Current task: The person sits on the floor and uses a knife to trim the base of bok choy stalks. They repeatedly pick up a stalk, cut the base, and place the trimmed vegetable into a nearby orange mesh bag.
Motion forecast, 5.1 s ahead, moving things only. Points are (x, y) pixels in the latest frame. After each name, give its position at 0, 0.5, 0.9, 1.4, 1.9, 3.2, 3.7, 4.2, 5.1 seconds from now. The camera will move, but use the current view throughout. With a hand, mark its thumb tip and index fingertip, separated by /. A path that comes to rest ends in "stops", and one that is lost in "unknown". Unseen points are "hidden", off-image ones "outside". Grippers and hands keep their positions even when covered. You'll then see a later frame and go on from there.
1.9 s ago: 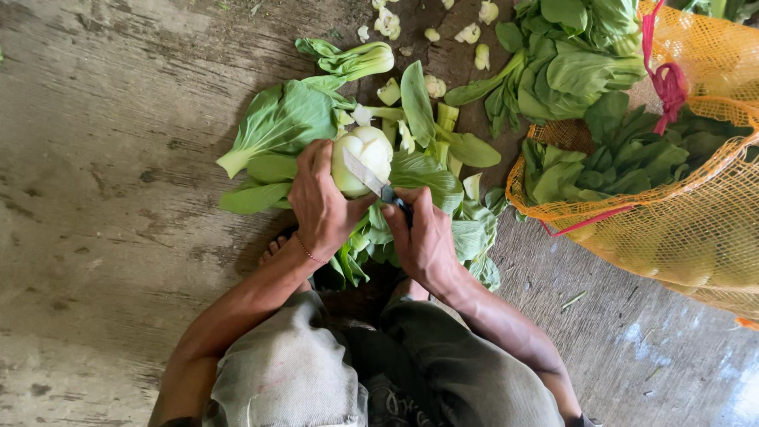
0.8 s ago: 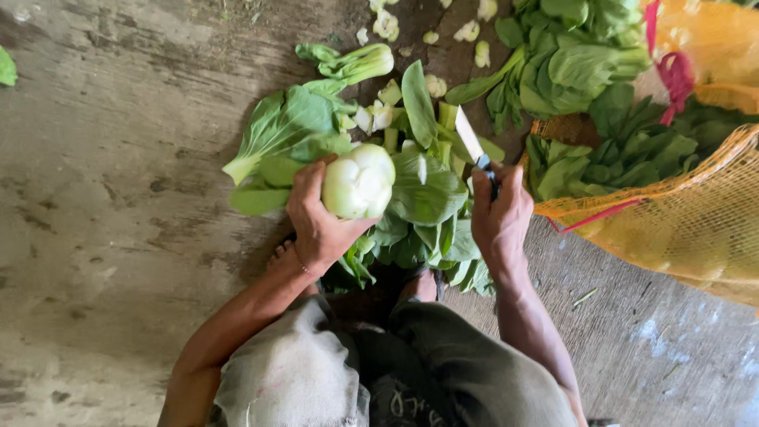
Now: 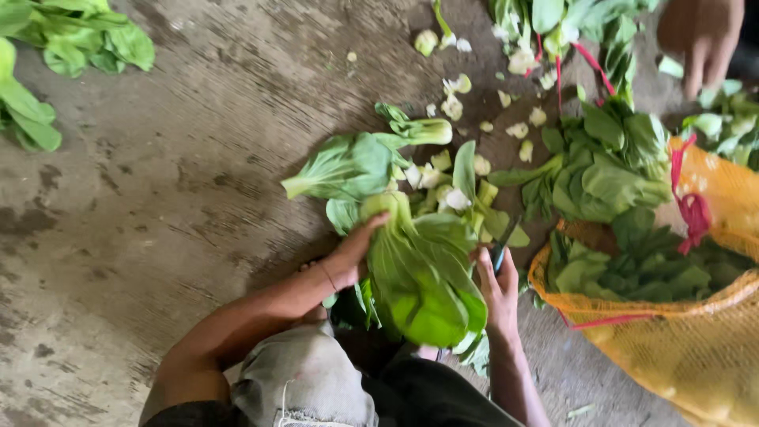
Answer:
small knife with dark handle: (503, 248) (481, 243) (502, 249) (564, 268) (596, 258) (435, 277) (429, 281) (427, 282) (482, 257)
large bok choy head: (421, 267) outside hidden hidden hidden hidden hidden hidden hidden
small bok choy head: hidden hidden hidden (586, 271) (585, 254) (426, 249) (425, 258) (419, 266) (389, 252)
left hand: (385, 203)/(397, 207) outside (379, 154)/(374, 138) (386, 194)/(387, 176) (403, 215)/(402, 197) (434, 274)/(435, 223) (436, 282)/(434, 237) (425, 281)/(427, 245) (400, 222)/(414, 217)
right hand: (483, 251)/(478, 250) (465, 248)/(465, 245) (501, 256)/(510, 256) (538, 271)/(612, 254) (570, 252)/(591, 243) (438, 285)/(460, 274) (431, 291)/(457, 279) (433, 290)/(461, 282) (444, 272)/(474, 237)

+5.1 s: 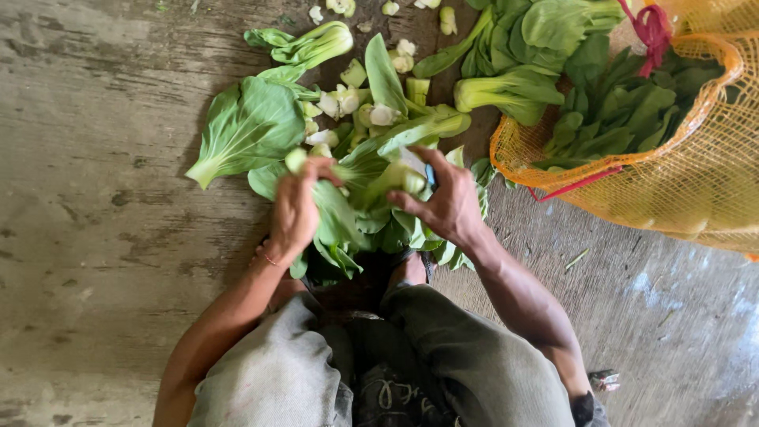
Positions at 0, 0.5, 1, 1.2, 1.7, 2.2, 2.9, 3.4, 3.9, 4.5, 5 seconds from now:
small knife with dark handle: (421, 168) (429, 104) (474, 82) (481, 108) (401, 178) (429, 151) (372, 223) (386, 198) (411, 153) (380, 185) (424, 141)
small bok choy head: (323, 202) (297, 190) hidden hidden hidden hidden hidden hidden hidden hidden hidden
bok choy head: (508, 94) (508, 94) (491, 103) (454, 139) (362, 193) (357, 188) (361, 204) (357, 211) (361, 216) (343, 230) (242, 233)
left hand: (319, 166)/(338, 151) (284, 166)/(288, 162) unknown
right hand: (386, 201)/(407, 148) (420, 129)/(432, 95) (461, 109)/(480, 72) (444, 120)/(459, 92) (382, 201)/(389, 158) (412, 176)/(432, 152) (373, 233)/(409, 203) (381, 215)/(415, 193) (423, 159)/(434, 168) (367, 207)/(364, 180) (406, 152)/(419, 132)

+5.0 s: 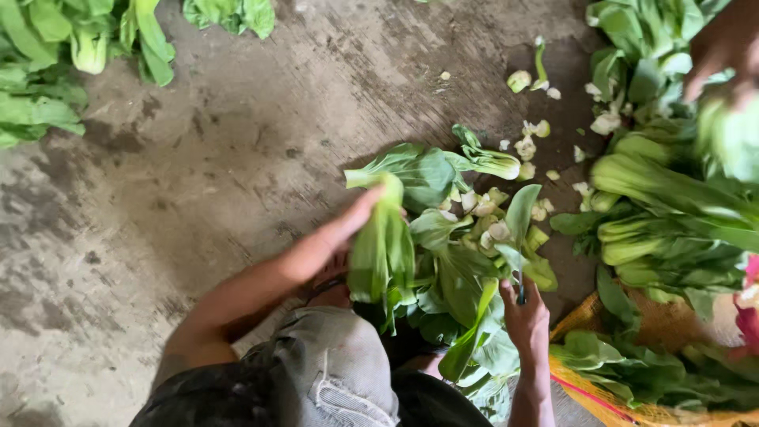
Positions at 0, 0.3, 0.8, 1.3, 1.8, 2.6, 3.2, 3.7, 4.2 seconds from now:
small knife with dark handle: (519, 285) (537, 291) (673, 302) (669, 318) (451, 342) (465, 308) (502, 286) (513, 282) (617, 357)
slender bok choy head: hidden hidden (651, 275) (642, 286) (443, 236) (458, 286) (447, 299) (363, 191) hidden
right hand: (503, 282)/(518, 275) (519, 298)/(532, 299) (623, 276)/(685, 291) (628, 286)/(650, 302) (458, 347)/(459, 319) (463, 318)/(492, 320) (505, 297)/(519, 315) (514, 291)/(513, 299) (571, 355)/(633, 362)

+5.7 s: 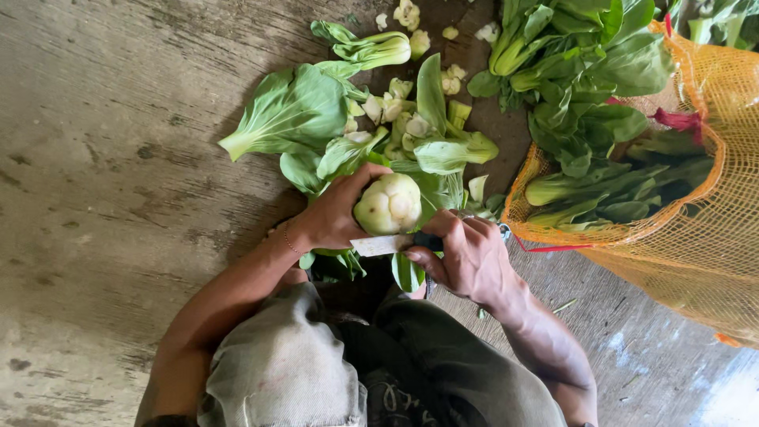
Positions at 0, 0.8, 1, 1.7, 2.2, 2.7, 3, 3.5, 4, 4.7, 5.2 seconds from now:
small knife with dark handle: (397, 243) (396, 231) (464, 172) (556, 180) (534, 184) (491, 200) (434, 215) (405, 247) (416, 232) (426, 212) (457, 182)
plump bok choy head: (387, 206) (379, 213) (387, 247) hidden hidden hidden hidden hidden hidden hidden hidden
bok choy head: (575, 186) (575, 186) (575, 186) (575, 186) (574, 193) (442, 199) (395, 186) (389, 218) (385, 233) (396, 223) (355, 222)
left hand: (394, 238)/(393, 173) (389, 257)/(390, 187) (391, 274)/(402, 209) (99, 119)/(98, 116) (236, 153)/(210, 117) (428, 243)/(435, 153) (409, 220)/(402, 159) (392, 241)/(398, 201) (387, 267)/(394, 217) (406, 258)/(398, 192) (360, 189)/(363, 181)
right hand: (407, 254)/(434, 226) (418, 228)/(439, 214) (467, 183)/(484, 176) (544, 195)/(552, 189) (542, 199)/(545, 177) (450, 227)/(464, 172) (435, 228)/(450, 194) (414, 255)/(434, 182) (423, 244)/(440, 172) (405, 242)/(421, 197) (438, 184)/(442, 178)

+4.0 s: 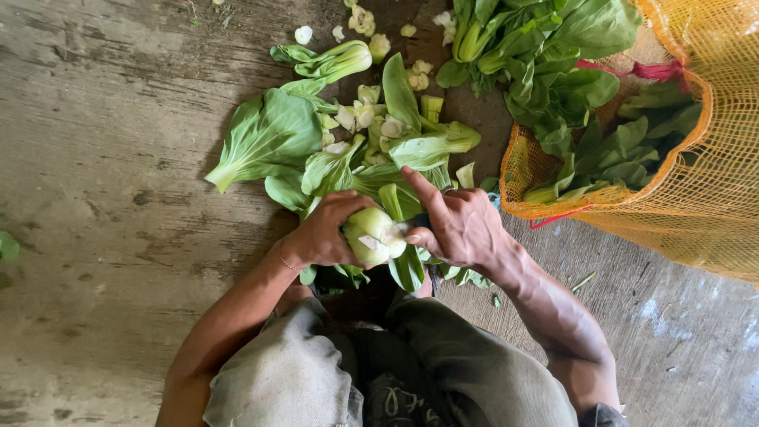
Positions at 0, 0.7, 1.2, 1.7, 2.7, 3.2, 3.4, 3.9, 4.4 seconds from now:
small knife with dark handle: (397, 230) (411, 208) (442, 173) (474, 153) (499, 173) (394, 262) (426, 225) (408, 249) (380, 256)
bok choy head: (372, 236) (385, 224) (348, 230) hidden hidden hidden hidden hidden hidden
bok choy head: (563, 185) (563, 185) (563, 185) (563, 185) (462, 162) (347, 192) (363, 201) (356, 200) (370, 229)
leafy bok choy head: hidden hidden hidden hidden (527, 153) (405, 135) stops
left hand: (380, 269)/(379, 219) (401, 257)/(384, 193) (345, 198)/(350, 189) (77, 196)/(70, 187) (372, 204)/(376, 186) (363, 213)/(369, 166) (377, 228)/(370, 181) (377, 236)/(355, 170) (385, 263)/(374, 200)
right hand: (405, 241)/(410, 168) (393, 241)/(405, 195) (422, 179)/(428, 172) (470, 173)/(482, 165) (496, 195)/(517, 182) (401, 272)/(394, 239) (415, 245)/(417, 213) (413, 255)/(426, 219) (390, 263)/(406, 215)

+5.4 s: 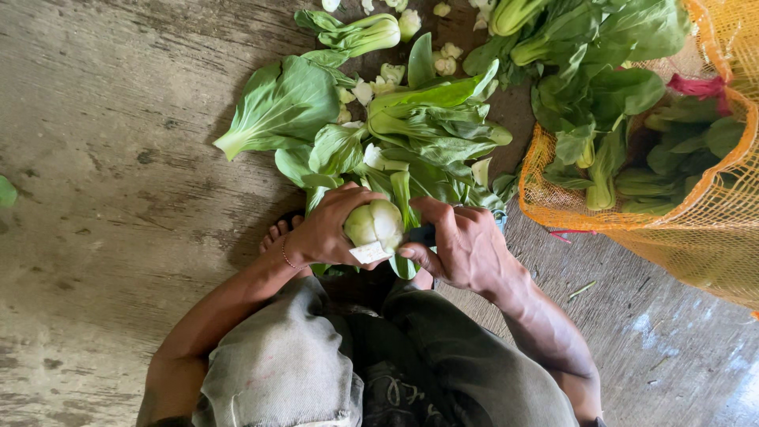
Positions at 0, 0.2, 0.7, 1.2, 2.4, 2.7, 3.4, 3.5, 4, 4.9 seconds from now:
small knife with dark handle: (394, 243) (424, 219) (399, 243) (392, 242) (410, 193) (442, 187) (386, 169) (398, 154) (492, 148) (391, 220)
bok choy head: (374, 227) (374, 235) (374, 214) (374, 221) (366, 199) (355, 240) hidden hidden hidden hidden
leafy bok choy head: (432, 121) (432, 121) (432, 121) (432, 121) (432, 121) (432, 121) (432, 121) (433, 113) (440, 146) (357, 194)
left hand: (379, 261)/(383, 199) (378, 274)/(383, 211) (386, 249)/(381, 186) (383, 256)/(379, 194) (387, 222)/(367, 159) (351, 271)/(363, 210) (15, 144)/(4, 129) (56, 119)/(32, 104) (381, 196)/(367, 127) (381, 223)/(384, 163)
right hand: (401, 252)/(424, 206) (419, 226)/(440, 186) (412, 249)/(431, 210) (402, 251)/(422, 210) (424, 200)/(424, 178) (452, 186)/(441, 171) (385, 194)/(412, 96) (393, 168)/(415, 88) (463, 171)/(471, 130) (403, 227)/(431, 189)

